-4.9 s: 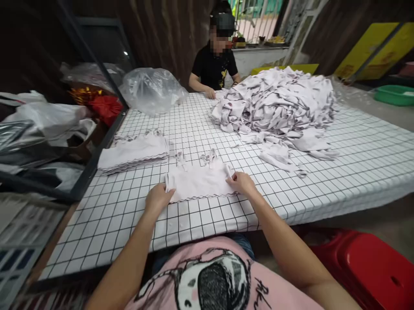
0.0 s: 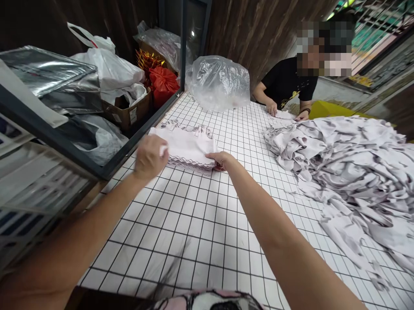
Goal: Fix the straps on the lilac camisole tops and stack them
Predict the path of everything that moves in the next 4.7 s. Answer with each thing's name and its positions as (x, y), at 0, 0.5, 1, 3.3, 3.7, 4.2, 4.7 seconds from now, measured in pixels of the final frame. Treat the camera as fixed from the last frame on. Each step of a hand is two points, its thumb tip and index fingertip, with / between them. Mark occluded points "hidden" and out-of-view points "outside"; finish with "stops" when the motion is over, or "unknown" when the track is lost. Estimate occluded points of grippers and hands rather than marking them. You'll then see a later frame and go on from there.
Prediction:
lilac camisole top: (346, 234) (346, 234) (346, 234) outside (283, 285) outside (295, 289)
left hand: (168, 151)/(168, 147) (209, 189)/(211, 179) (210, 189)/(209, 182) (239, 205)/(239, 196) (242, 219)/(234, 204) (206, 238)/(205, 238) (227, 211)/(227, 211)
right hand: (205, 156)/(211, 158) (205, 155)/(210, 158) (206, 149)/(207, 153) (317, 232)/(313, 222) (291, 251)/(283, 239) (300, 283)/(296, 283) (260, 281)/(263, 282)

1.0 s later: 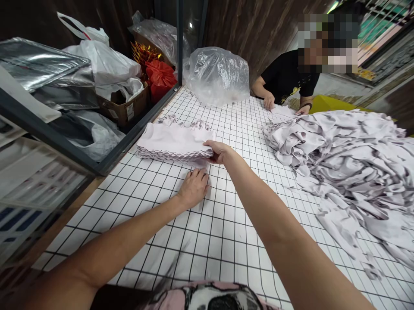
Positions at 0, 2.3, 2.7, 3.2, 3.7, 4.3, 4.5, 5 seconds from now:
lilac camisole top: (343, 231) outside (280, 278) outside (290, 280) outside outside (255, 298)
left hand: (208, 184)/(207, 177) (237, 200)/(237, 190) (239, 214)/(232, 199) (204, 232)/(202, 232) (224, 205)/(225, 205) (239, 248)/(236, 235) (237, 225)/(229, 219) (203, 229)/(199, 205)
right hand: (203, 145)/(205, 148) (313, 225)/(309, 216) (287, 243)/(280, 231) (295, 273)/(291, 273) (257, 272)/(259, 273) (287, 309)/(287, 294) outside/(298, 306) (240, 295)/(249, 278)

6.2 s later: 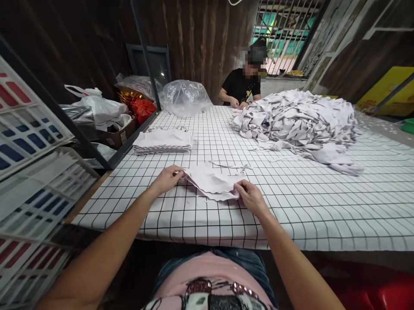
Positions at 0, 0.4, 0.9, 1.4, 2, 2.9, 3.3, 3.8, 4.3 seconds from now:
lilac camisole top: (212, 183) (211, 182) (209, 181) (214, 177) (221, 107) (219, 189) (208, 186) (208, 186) (208, 175)
left hand: (185, 172)/(186, 173) (187, 175)/(187, 179) (184, 185)/(182, 183) (168, 166)/(170, 159) (185, 98)/(185, 100) (227, 179)/(228, 176) (240, 181)/(241, 174) (240, 181)/(241, 173) unknown
right hand: (236, 183)/(237, 190) (231, 190)/(233, 186) (224, 195)/(221, 191) (269, 167)/(267, 167) (264, 99)/(258, 99) (240, 163)/(246, 170) (231, 162)/(234, 164) (230, 162)/(233, 162) (242, 183)/(233, 175)

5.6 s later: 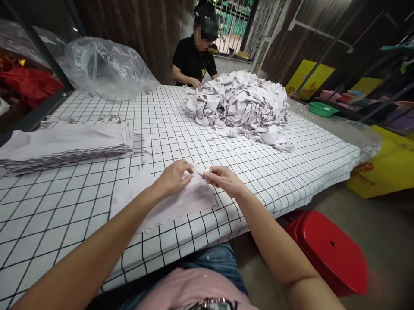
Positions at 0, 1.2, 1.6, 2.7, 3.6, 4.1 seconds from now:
lilac camisole top: (171, 201) (171, 203) (170, 207) (170, 207) (162, 197) (168, 199)
left hand: (196, 177)/(196, 176) (182, 183)/(177, 182) (183, 182)/(180, 187) (183, 182)/(183, 186) (192, 187)/(191, 172) (196, 189)/(190, 169)
right hand: (203, 174)/(208, 181) (182, 172)/(184, 176) (180, 176)/(181, 179) (183, 180)/(188, 184) (181, 153)/(190, 152) (186, 153)/(192, 151)

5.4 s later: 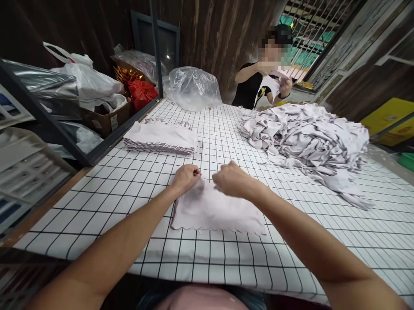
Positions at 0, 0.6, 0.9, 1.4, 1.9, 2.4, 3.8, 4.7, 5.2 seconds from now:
lilac camisole top: (215, 209) (211, 208) (212, 196) (213, 207) (209, 201) (214, 205) (211, 205) (214, 208) (214, 208)
left hand: (200, 175)/(201, 177) (200, 174)/(202, 174) (199, 172)/(200, 172) (199, 172)/(200, 172) (198, 171)/(199, 171) (197, 166)/(196, 166) (205, 180)/(204, 181) (204, 191)/(199, 194) (202, 191)/(200, 194)
right hand: (215, 185)/(219, 188) (198, 179)/(209, 182) (210, 219)/(210, 223) (193, 182)/(204, 184) (216, 222)/(214, 228) (213, 184)/(218, 182) (208, 172)/(209, 176) (205, 186)/(205, 188) (206, 186)/(205, 188)

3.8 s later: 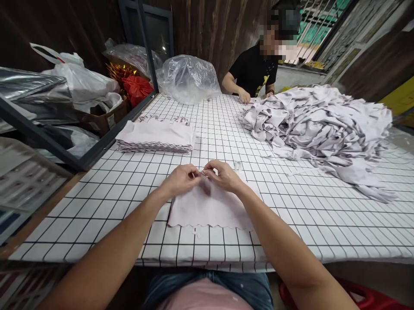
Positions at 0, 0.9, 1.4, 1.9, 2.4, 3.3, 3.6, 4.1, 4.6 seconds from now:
left hand: (201, 180)/(200, 181) (202, 191)/(196, 194) (199, 192)/(197, 195) (198, 192)/(198, 194) (198, 192)/(198, 194) (202, 191)/(198, 190) (202, 191)/(196, 190) (209, 185)/(209, 171) (211, 187)/(210, 173)
right hand: (204, 171)/(206, 175) (202, 186)/(202, 188) (202, 186)/(202, 188) (203, 186)/(203, 189) (204, 187)/(206, 191) (204, 160)/(204, 161) (192, 147)/(200, 152) (196, 157)/(198, 160) (232, 196)/(229, 180)

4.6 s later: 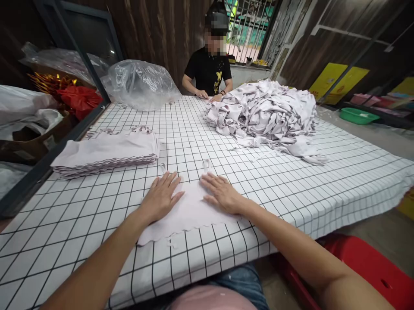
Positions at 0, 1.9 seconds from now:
left hand: (183, 192)/(182, 177) (156, 210)/(161, 200)
right hand: (205, 195)/(200, 180) (253, 172)/(250, 174)

